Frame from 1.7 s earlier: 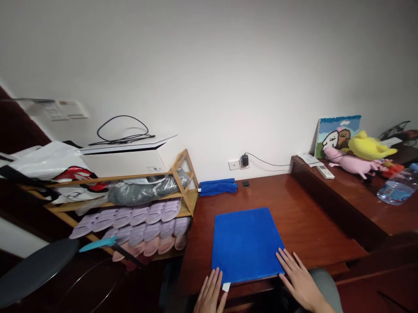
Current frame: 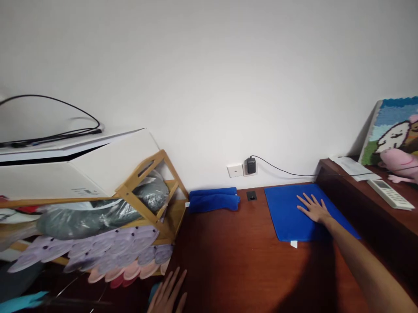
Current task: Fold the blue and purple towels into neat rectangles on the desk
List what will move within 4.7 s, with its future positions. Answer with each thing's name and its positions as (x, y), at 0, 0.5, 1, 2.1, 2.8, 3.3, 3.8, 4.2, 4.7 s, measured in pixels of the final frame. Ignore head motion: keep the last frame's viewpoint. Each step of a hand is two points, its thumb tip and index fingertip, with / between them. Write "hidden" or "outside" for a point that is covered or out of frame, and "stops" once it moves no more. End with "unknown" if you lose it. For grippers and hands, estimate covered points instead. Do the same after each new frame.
long blue towel: (214, 203) (214, 206) (214, 212) outside outside outside hidden hidden outside
right hand: (298, 206)/(298, 196) (238, 214)/(236, 211) (228, 226)/(225, 225) outside outside unknown

